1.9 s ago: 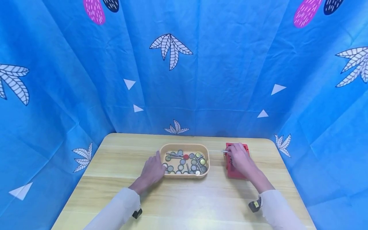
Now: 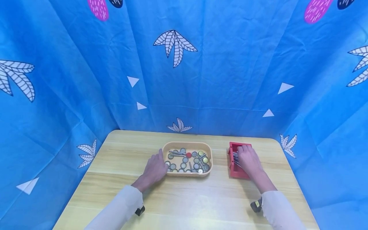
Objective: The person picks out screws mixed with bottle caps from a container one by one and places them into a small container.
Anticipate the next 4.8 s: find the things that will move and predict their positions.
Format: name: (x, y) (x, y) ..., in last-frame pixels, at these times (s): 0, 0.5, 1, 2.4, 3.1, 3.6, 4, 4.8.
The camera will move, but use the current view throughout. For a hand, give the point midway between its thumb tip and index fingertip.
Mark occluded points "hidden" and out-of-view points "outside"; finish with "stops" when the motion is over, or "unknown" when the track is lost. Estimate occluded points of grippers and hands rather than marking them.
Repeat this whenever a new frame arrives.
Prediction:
silver screw: (190, 166) (190, 166) (190, 166) (189, 166) (188, 160) (190, 156) (201, 155) (219, 152)
right hand: (238, 151) (218, 149) (201, 154) (187, 167) (187, 163) (191, 158) (203, 156) (222, 156)

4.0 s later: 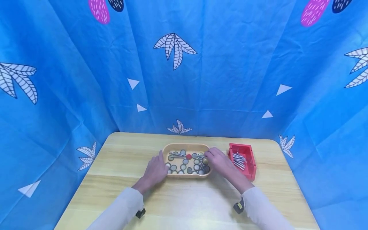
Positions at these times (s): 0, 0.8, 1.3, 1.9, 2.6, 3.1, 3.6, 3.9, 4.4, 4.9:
silver screw: (201, 157) (219, 153) (231, 154) (240, 155) (237, 155) (236, 154) (236, 155) (236, 155) hidden hidden
right hand: (203, 157) (222, 157) (233, 155) (244, 156) (238, 158) (238, 158) (238, 159) (237, 158) (230, 151) (214, 154)

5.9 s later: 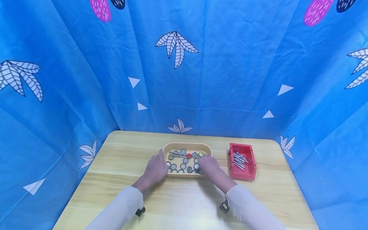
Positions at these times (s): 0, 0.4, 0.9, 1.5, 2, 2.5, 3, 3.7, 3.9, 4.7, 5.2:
silver screw: hidden hidden hidden hidden hidden hidden hidden (201, 155) (204, 153) (223, 151) (235, 152)
right hand: (201, 167) (199, 168) (199, 167) (201, 165) (200, 166) (197, 166) (196, 161) (201, 155) (204, 154) (222, 154) (234, 152)

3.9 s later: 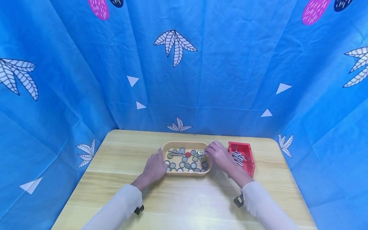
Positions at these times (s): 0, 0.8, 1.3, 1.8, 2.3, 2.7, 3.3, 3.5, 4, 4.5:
silver screw: (203, 151) (222, 150) (234, 151) (237, 152) (236, 153) (236, 153) hidden hidden hidden hidden
right hand: (203, 153) (221, 153) (233, 151) (237, 153) (239, 154) (238, 153) (226, 148) (219, 148) (206, 151) (205, 154)

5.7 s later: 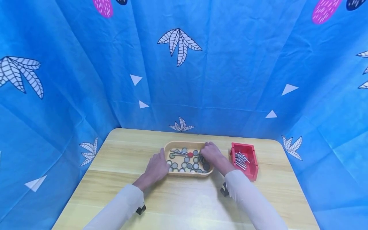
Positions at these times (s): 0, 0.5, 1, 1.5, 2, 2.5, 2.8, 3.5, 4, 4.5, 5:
silver screw: hidden hidden (202, 153) (204, 150) (213, 150) (223, 149) (227, 150) (235, 151) (240, 153) stops
right hand: (204, 156) (201, 154) (200, 153) (205, 151) (213, 151) (223, 151) (228, 152) (237, 152) (241, 153) stops

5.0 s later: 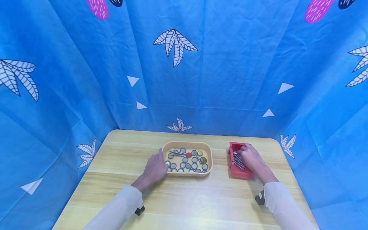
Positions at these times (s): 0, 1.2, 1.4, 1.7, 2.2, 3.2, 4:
right hand: (238, 153) (219, 146) (214, 148) (204, 152) (199, 162) (196, 161) (198, 158)

